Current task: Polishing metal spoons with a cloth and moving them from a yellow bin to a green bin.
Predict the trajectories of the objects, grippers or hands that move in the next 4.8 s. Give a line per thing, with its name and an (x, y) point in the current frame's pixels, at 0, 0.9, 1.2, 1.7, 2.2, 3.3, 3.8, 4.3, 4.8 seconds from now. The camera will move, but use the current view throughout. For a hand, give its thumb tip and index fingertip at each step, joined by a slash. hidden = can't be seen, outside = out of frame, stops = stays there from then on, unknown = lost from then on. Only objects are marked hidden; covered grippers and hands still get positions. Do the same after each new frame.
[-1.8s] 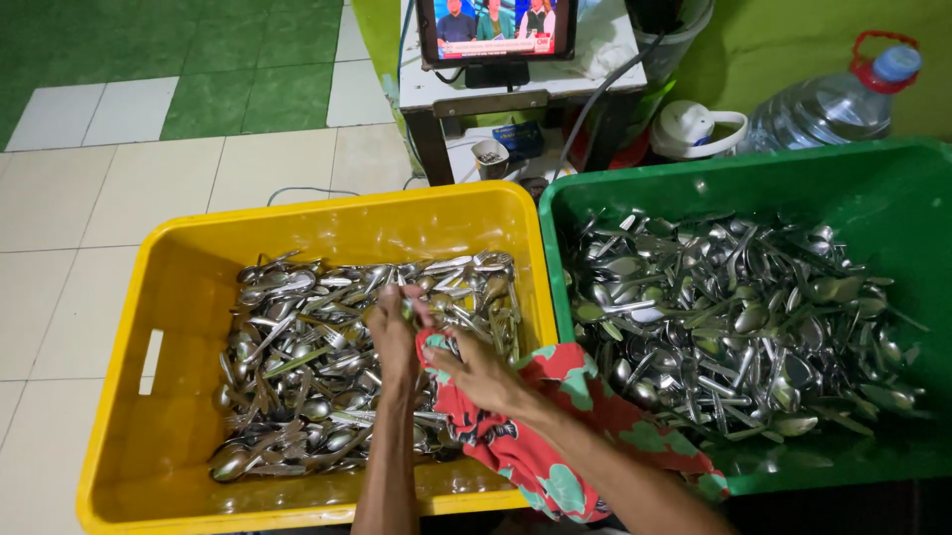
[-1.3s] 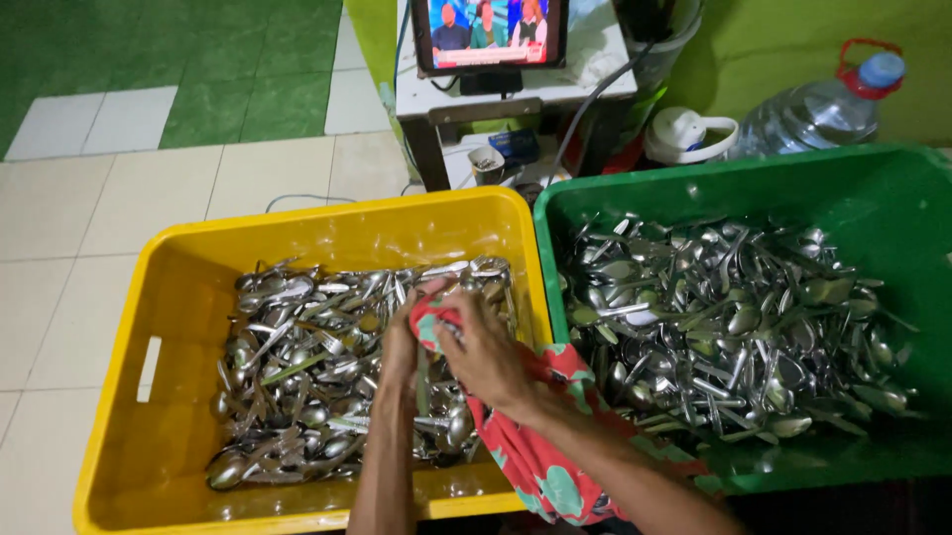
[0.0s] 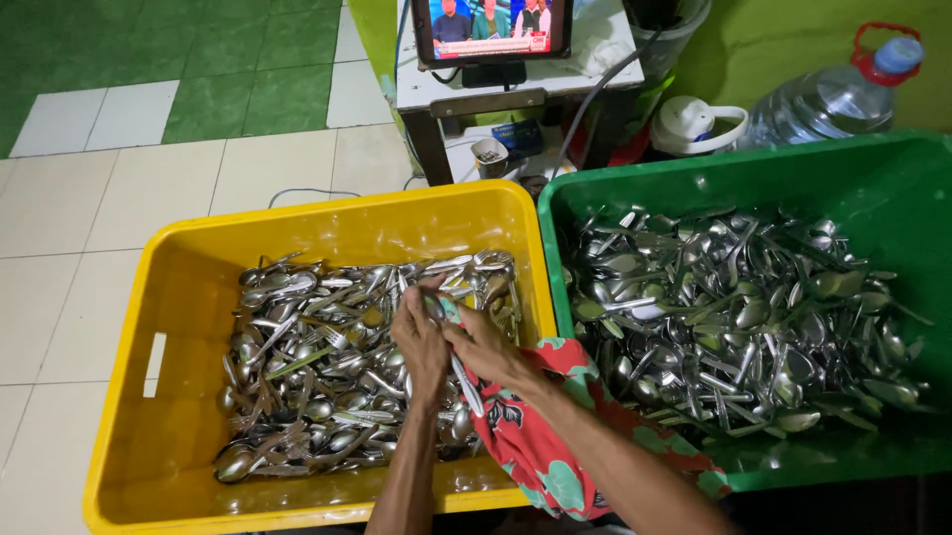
red floral cloth: (543, 438) (545, 438) (540, 434) (552, 430) (532, 424) (526, 421) (532, 417) (526, 418) (541, 393)
metal spoon: (458, 369) (396, 302) (431, 332) (393, 285) hidden hidden hidden hidden hidden
left hand: (414, 293)/(444, 285) (385, 300)/(389, 286) (452, 332)/(449, 305) (394, 306)/(390, 291) (426, 305)/(409, 296) (435, 313)/(423, 308) (436, 312)/(438, 309) (428, 288)/(440, 295) (416, 308)/(414, 299)
right hand: (447, 331)/(440, 342) (443, 314)/(448, 333) (460, 324)/(452, 319) (439, 347)/(443, 337) (468, 313)/(469, 289) (443, 318)/(466, 332) (485, 298)/(479, 289) (457, 322)/(461, 313) (529, 252)/(539, 237)

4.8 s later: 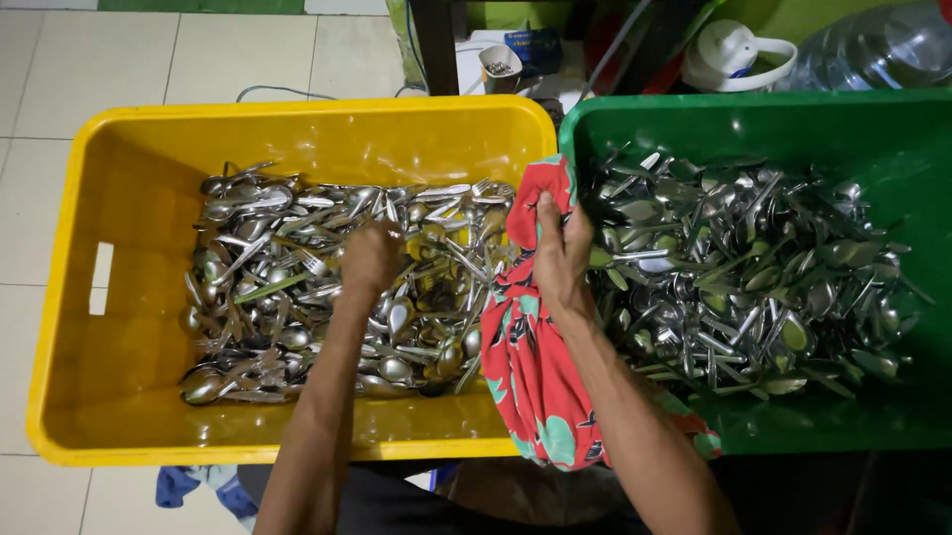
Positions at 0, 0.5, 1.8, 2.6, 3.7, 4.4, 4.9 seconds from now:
red floral cloth: (535, 349) (525, 348) (532, 360) (543, 379) (516, 363) (523, 376) (528, 375)
metal spoon: hidden hidden (338, 251) (396, 251) (388, 263) (403, 277) (392, 277)
left hand: (401, 246)/(399, 236) (443, 205)/(443, 200) (365, 264)/(353, 256) (393, 252)/(403, 266) (377, 260)/(387, 265) (399, 269)/(401, 285) (371, 263)/(382, 274)
right hand: (539, 196)/(549, 180) (530, 203)/(521, 216) (497, 214)/(514, 207) (431, 264)/(423, 244) (452, 263)/(440, 238) (433, 293)/(422, 282) (437, 296)/(426, 295)

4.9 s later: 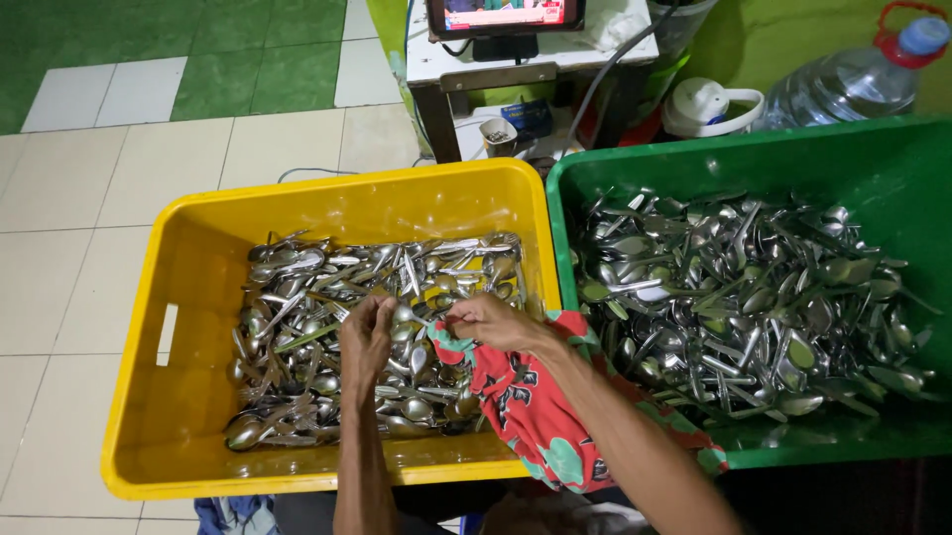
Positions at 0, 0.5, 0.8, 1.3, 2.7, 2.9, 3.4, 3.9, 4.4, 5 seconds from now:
metal spoon: (412, 315) (420, 313) (409, 312) (392, 306) (453, 291) (436, 293) (461, 296) (450, 288) (443, 306) (430, 299)
left hand: (393, 303)/(403, 312) (415, 306)/(421, 315) (391, 300)/(396, 310) (383, 297)/(403, 304) (427, 310)/(448, 314) (432, 307)/(454, 315) (461, 315)/(466, 322) (441, 295)/(446, 282) (435, 283)/(450, 267) (419, 288)/(439, 266)
right hand: (453, 332)/(444, 332) (454, 333)/(463, 345) (453, 332)/(455, 346) (448, 353)/(458, 357) (486, 255)/(480, 244) (446, 291)/(442, 280) (481, 255)/(481, 256) (451, 288)/(463, 304) (447, 310)/(456, 308) (442, 315)/(435, 305)

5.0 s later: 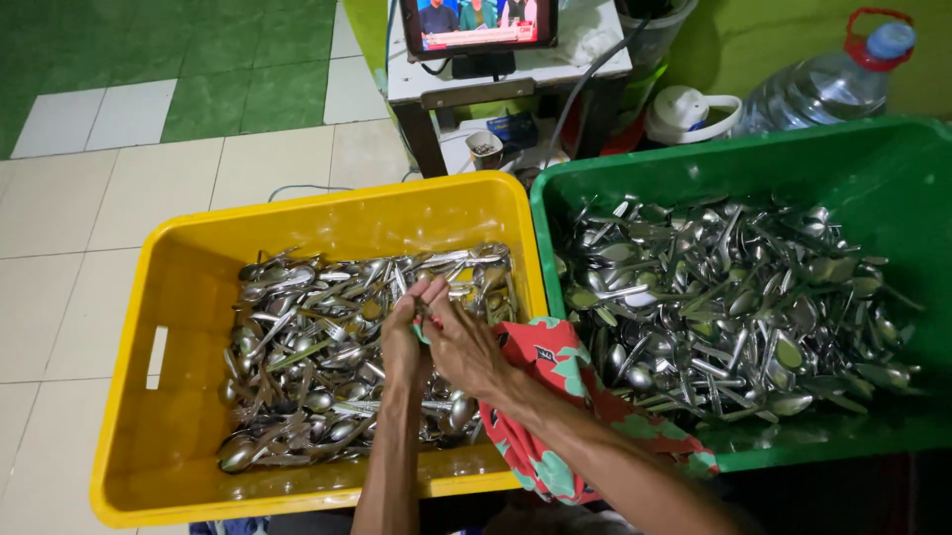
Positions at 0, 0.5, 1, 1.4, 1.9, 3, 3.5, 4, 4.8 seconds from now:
red floral cloth: (550, 409) (551, 413) (552, 412) (552, 412) (545, 413) (537, 415) (524, 393) (525, 397) (534, 407)
metal spoon: (418, 312) (390, 326) (402, 317) (397, 317) (378, 288) hidden hidden hidden hidden
left hand: (407, 302)/(426, 279) (369, 316)/(377, 295) (385, 304)/(398, 289) (374, 302)/(377, 298) (372, 302)/(383, 282) (504, 274)/(509, 239) (366, 284)/(368, 278) (401, 287)/(396, 263) (368, 335)/(358, 317)
right hand: (431, 327)/(424, 317) (427, 352)/(421, 340) (415, 350)/(417, 329) (426, 361)/(427, 353) (441, 314)/(441, 332) (451, 334)/(457, 320) (461, 274)/(484, 254) (459, 291)/(464, 268) (468, 282)/(471, 270)

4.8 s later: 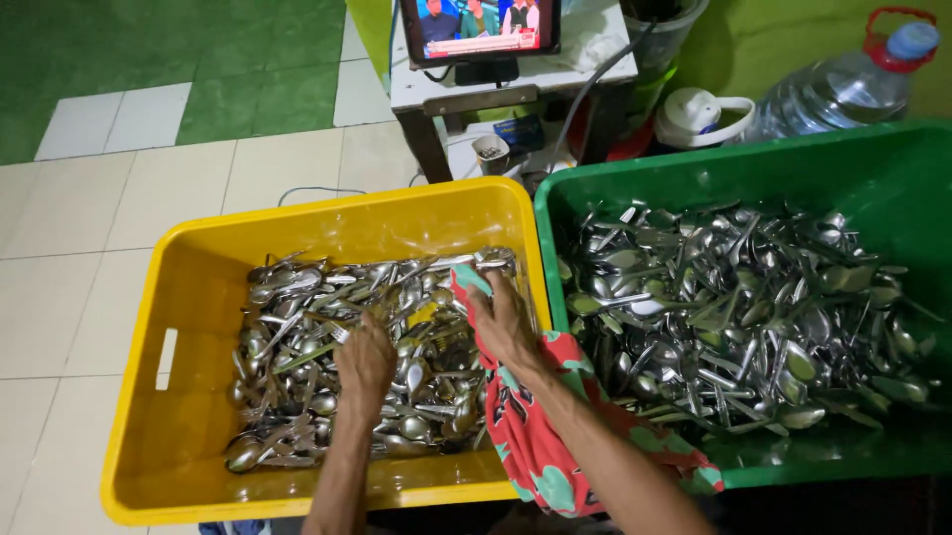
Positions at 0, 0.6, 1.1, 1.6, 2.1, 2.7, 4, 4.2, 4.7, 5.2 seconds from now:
metal spoon: (387, 309) (411, 301) (439, 279) (438, 312) (435, 308) (448, 279) (436, 292) (438, 287) (435, 305) (439, 293)
left hand: (373, 337)/(364, 319) (406, 326)/(410, 340) (424, 325)/(433, 339) (433, 335)/(439, 348) (427, 332)/(434, 347) (432, 339)/(445, 343) (418, 327)/(429, 334) (412, 328)/(423, 334) (412, 327)/(424, 337) (411, 326)/(424, 329)
right hand: (474, 288)/(477, 275) (470, 282)/(476, 271) (448, 293)/(446, 288) (469, 276)/(468, 264) (461, 282)/(462, 277) (450, 300)/(444, 291) (448, 291)/(446, 285) (443, 296)/(438, 292) (470, 273)/(460, 264) (483, 264)/(478, 258)

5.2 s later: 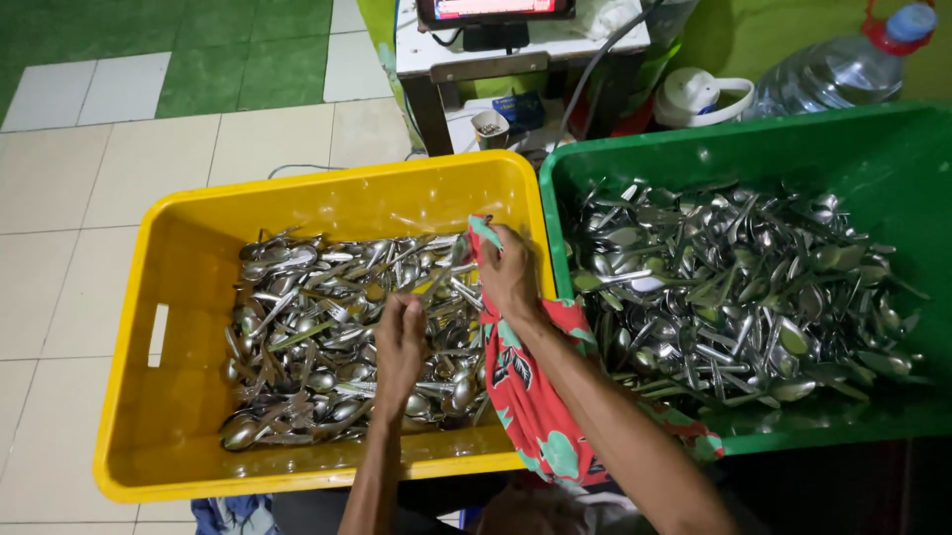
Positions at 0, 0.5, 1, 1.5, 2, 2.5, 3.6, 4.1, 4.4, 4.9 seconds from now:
red floral cloth: (535, 386) (529, 387) (541, 397) (551, 398) (556, 398) (549, 401) (536, 403) stops
metal spoon: (443, 270) (442, 274) (443, 330) (399, 303) (401, 282) (414, 280) (394, 268) (421, 261) (444, 290) (453, 278)
left hand: (415, 304)/(427, 307) (439, 296)/(432, 263) (435, 248)/(451, 238) (358, 257)/(386, 251) (355, 261)/(357, 262) (403, 258)/(400, 270) (404, 267)/(422, 260) (423, 287)/(436, 284) (441, 308)/(466, 311) (466, 295)/(434, 266)
right hand: (488, 241)/(482, 236) (476, 251)/(481, 267) (452, 266)/(455, 259) (420, 336)/(422, 314) (455, 287)/(464, 292) (435, 293)/(436, 279) (443, 313)/(441, 312) (463, 272)/(451, 250) (463, 265)/(446, 258) (468, 270)/(471, 269)

